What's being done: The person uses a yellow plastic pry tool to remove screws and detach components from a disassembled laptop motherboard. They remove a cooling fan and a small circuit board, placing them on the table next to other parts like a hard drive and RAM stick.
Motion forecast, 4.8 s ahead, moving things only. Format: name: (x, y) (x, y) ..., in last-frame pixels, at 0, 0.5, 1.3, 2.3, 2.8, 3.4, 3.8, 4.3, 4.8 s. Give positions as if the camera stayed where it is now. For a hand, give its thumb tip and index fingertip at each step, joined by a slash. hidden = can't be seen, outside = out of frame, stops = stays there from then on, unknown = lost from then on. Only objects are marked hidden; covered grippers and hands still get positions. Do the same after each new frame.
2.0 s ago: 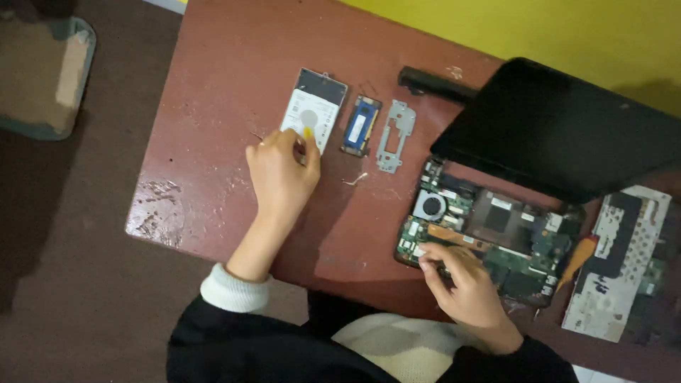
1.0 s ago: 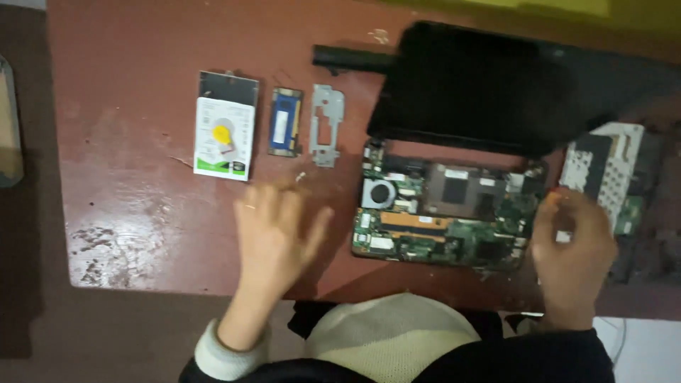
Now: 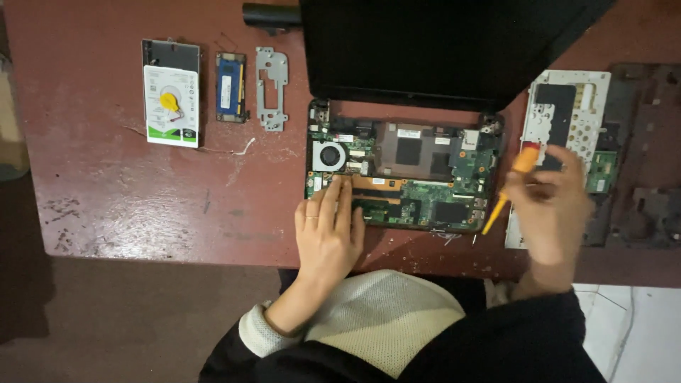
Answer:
yellow screwdriver with red cap: (513, 183) (421, 187) (366, 190) (355, 165) (354, 173) (349, 175) (352, 176) (345, 174) (350, 178)
left hand: (357, 206)/(348, 182) (355, 207)/(354, 184) (351, 208)/(350, 185) (335, 172)/(362, 156) (342, 186)/(363, 163) (346, 195)/(333, 171) (341, 192)/(343, 180) (337, 198)/(330, 169) (343, 195)/(341, 175)
right hand: (512, 176)/(543, 148) (412, 191)/(434, 173) (356, 202)/(357, 194) (354, 172)/(342, 172) (348, 181)/(336, 170) (331, 186)/(330, 160) (332, 196)/(327, 168) (320, 206)/(321, 163) (328, 191)/(322, 166)

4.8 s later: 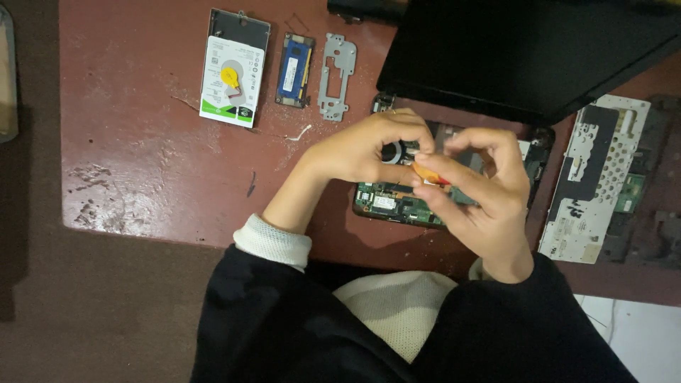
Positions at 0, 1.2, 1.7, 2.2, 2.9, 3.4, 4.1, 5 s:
yellow screwdriver with red cap: (427, 172) (428, 167) (435, 168) (440, 170) (447, 176) (444, 174) (443, 175) (455, 173)
left hand: (427, 188)/(426, 168) (414, 189)/(422, 147) (402, 163)/(423, 153) (393, 145)/(404, 133) (387, 155)/(409, 149) (391, 158)/(409, 151) (390, 159)/(405, 150) (389, 157)/(389, 163)
right hand: (419, 182)/(422, 155) (429, 174)/(433, 149) (435, 173)/(437, 146) (441, 170)/(459, 156) (450, 183)/(459, 178) (445, 181)/(456, 174) (443, 184)/(456, 177) (458, 180)/(482, 178)

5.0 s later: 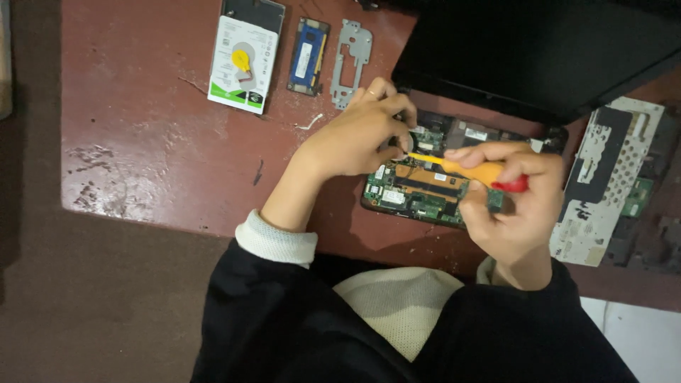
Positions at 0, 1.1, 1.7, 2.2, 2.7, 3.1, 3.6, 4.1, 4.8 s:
yellow screwdriver with red cap: (473, 170) (459, 142) (447, 143) (438, 140) (415, 129) (421, 129) (438, 140) (437, 125) (441, 137)
left hand: (401, 153)/(400, 159) (316, 121)/(307, 117) (375, 182)/(386, 157) (375, 182)/(384, 159) (374, 179)/(389, 157) (378, 185)/(387, 170) (428, 144)/(463, 126) (433, 139)/(442, 129) (448, 164)/(452, 143)
right hand: (476, 177)/(502, 176) (458, 148)/(491, 149) (444, 150)/(468, 160) (428, 148)/(455, 145) (417, 146)/(415, 129) (423, 144)/(425, 124) (435, 145)/(433, 128) (447, 139)/(446, 113) (450, 148)/(444, 127)

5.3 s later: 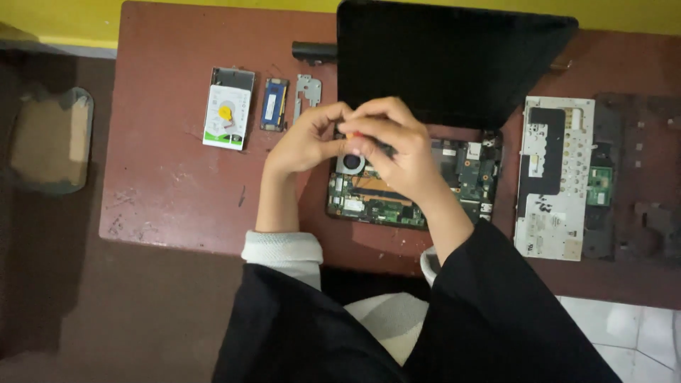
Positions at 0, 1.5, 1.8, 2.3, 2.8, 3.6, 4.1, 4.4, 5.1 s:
yellow screwdriver with red cap: (354, 135) (350, 126) (350, 128) (353, 129) (359, 119) (358, 125) (357, 125) (364, 121) (372, 126)
left hand: (365, 151)/(362, 135) (353, 147)/(364, 122) (350, 140)/(359, 127) (352, 140)/(359, 123) (351, 124)/(359, 120) (356, 134)/(360, 128) (359, 139)/(357, 124) (356, 130)/(362, 118) (330, 117)/(333, 104)
right hand: (349, 138)/(341, 125) (350, 134)/(350, 114) (347, 139)/(348, 120) (358, 141)/(361, 126) (365, 126)/(368, 108) (356, 138)/(375, 109) (362, 131)/(356, 111) (366, 129)/(365, 104) (374, 127)/(377, 110)

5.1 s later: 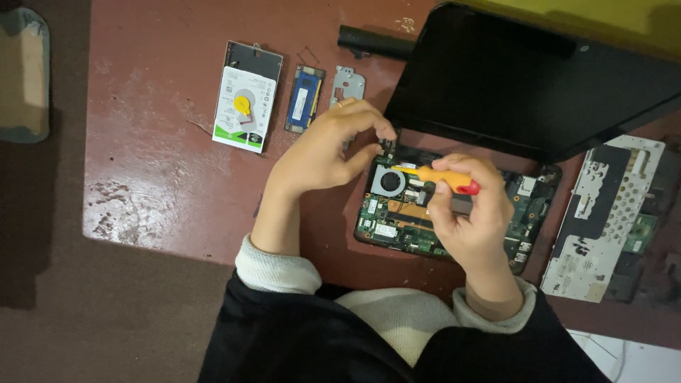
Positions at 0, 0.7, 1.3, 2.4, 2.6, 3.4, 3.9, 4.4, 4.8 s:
yellow screwdriver with red cap: (438, 178) (440, 179) (440, 180) (436, 181) (428, 182) (427, 179) (426, 181) (432, 185) (448, 190)
left hand: (383, 151)/(392, 140) (380, 157)/(391, 143) (381, 159)/(392, 143) (380, 160)/(393, 143) (380, 161)/(392, 143) (376, 160)/(392, 143) (376, 160)/(391, 146) (378, 162)/(391, 147) (376, 163)/(373, 168)
right hand: (439, 177)/(450, 162) (442, 178)/(453, 167) (442, 178)/(452, 169) (436, 180)/(444, 171) (431, 184)/(432, 175) (428, 189)/(437, 179) (430, 190)/(436, 181) (438, 195)/(447, 187) (475, 207)/(485, 198)

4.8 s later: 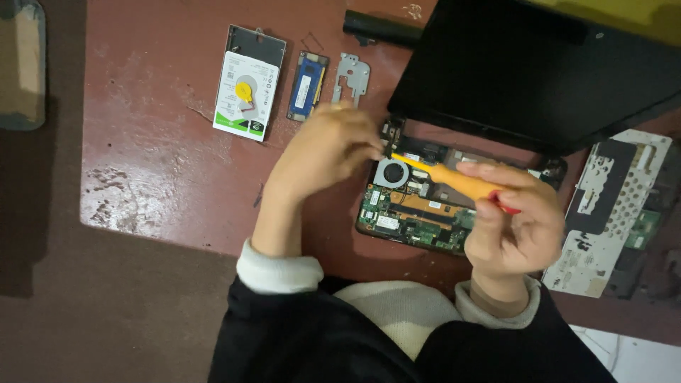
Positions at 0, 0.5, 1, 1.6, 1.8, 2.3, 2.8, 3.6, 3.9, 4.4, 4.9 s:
yellow screwdriver with red cap: (460, 182) (446, 167) (534, 212) (550, 240) (546, 254) (553, 233) stops
silver and black cooling fan: (393, 173) (393, 173) (393, 173) (393, 173) (393, 173) (395, 176) (394, 179) (378, 195) (382, 199) (384, 181) (374, 197)
left hand: (383, 154)/(381, 159) (286, 150)/(286, 146) (294, 150)/(293, 142) (321, 156)/(317, 155) (366, 177)/(368, 168) (386, 182)/(389, 167) (378, 200)/(384, 160) (372, 207)/(379, 150) (369, 213)/(373, 141) (377, 205)/(377, 144) (371, 200)/(363, 187)
right hand: (486, 200)/(498, 190) (468, 179)/(484, 169) (552, 201)/(605, 188) (564, 201)/(572, 194) (553, 202)/(569, 194) (389, 205)/(413, 171) (394, 209)/(407, 167) (387, 201)/(388, 190) (396, 192)/(385, 184) (397, 180)/(395, 169) (387, 198)/(386, 182)

